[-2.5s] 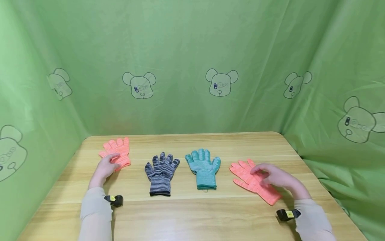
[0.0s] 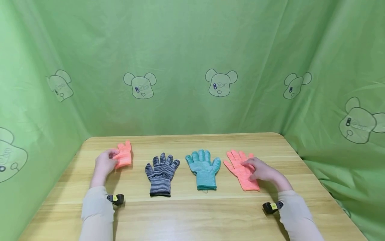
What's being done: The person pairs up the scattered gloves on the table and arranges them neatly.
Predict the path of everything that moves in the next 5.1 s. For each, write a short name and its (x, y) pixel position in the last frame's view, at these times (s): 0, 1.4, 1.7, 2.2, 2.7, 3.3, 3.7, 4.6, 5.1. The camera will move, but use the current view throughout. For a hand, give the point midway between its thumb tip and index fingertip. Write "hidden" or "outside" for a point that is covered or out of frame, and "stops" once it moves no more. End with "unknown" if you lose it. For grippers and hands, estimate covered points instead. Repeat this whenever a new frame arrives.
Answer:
orange knit glove: (123, 155) (129, 140) (134, 138) (145, 137) (156, 136) (172, 134) (179, 134) (195, 137) (203, 139)
left hand: (129, 157) (134, 143) (139, 142) (150, 141) (160, 141) (176, 138) (183, 138) (199, 141) (207, 143)
right hand: (253, 172) (253, 168) (252, 167) (252, 166) (253, 163) (250, 156) (249, 155) (248, 143) (247, 140)

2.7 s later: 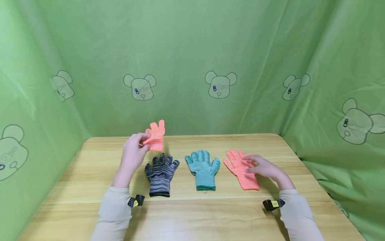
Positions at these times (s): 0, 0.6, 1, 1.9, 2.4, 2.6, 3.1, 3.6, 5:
orange knit glove: (156, 136) (171, 135) (178, 135) (195, 138) (202, 140) (207, 141) (218, 145) (224, 148) (231, 151)
left hand: (160, 141) (176, 138) (182, 138) (198, 141) (206, 143) (210, 145) (221, 149) (227, 151) (237, 158)
right hand: (252, 163) (249, 156) (248, 156) (247, 143) (246, 140) (246, 140) (246, 138) (245, 138) (245, 141)

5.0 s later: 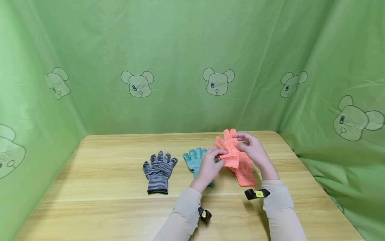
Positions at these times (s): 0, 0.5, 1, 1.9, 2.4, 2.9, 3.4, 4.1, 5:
orange knit glove: (229, 149) (232, 150) (235, 153) (241, 160) (245, 164) stops
left hand: (235, 155) (236, 156) (239, 158) (245, 164) (249, 168) (249, 166) (248, 163) (239, 159) (241, 167)
right hand: (243, 139) (246, 140) (249, 143) (254, 149) (257, 154) stops

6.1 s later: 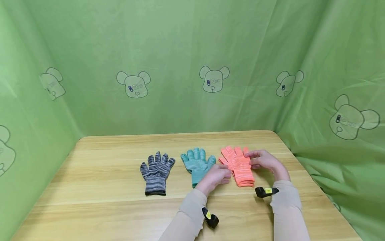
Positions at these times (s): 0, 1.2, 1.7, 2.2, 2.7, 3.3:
right hand: (255, 158) (256, 165) (257, 168) (258, 167) (259, 162) unknown

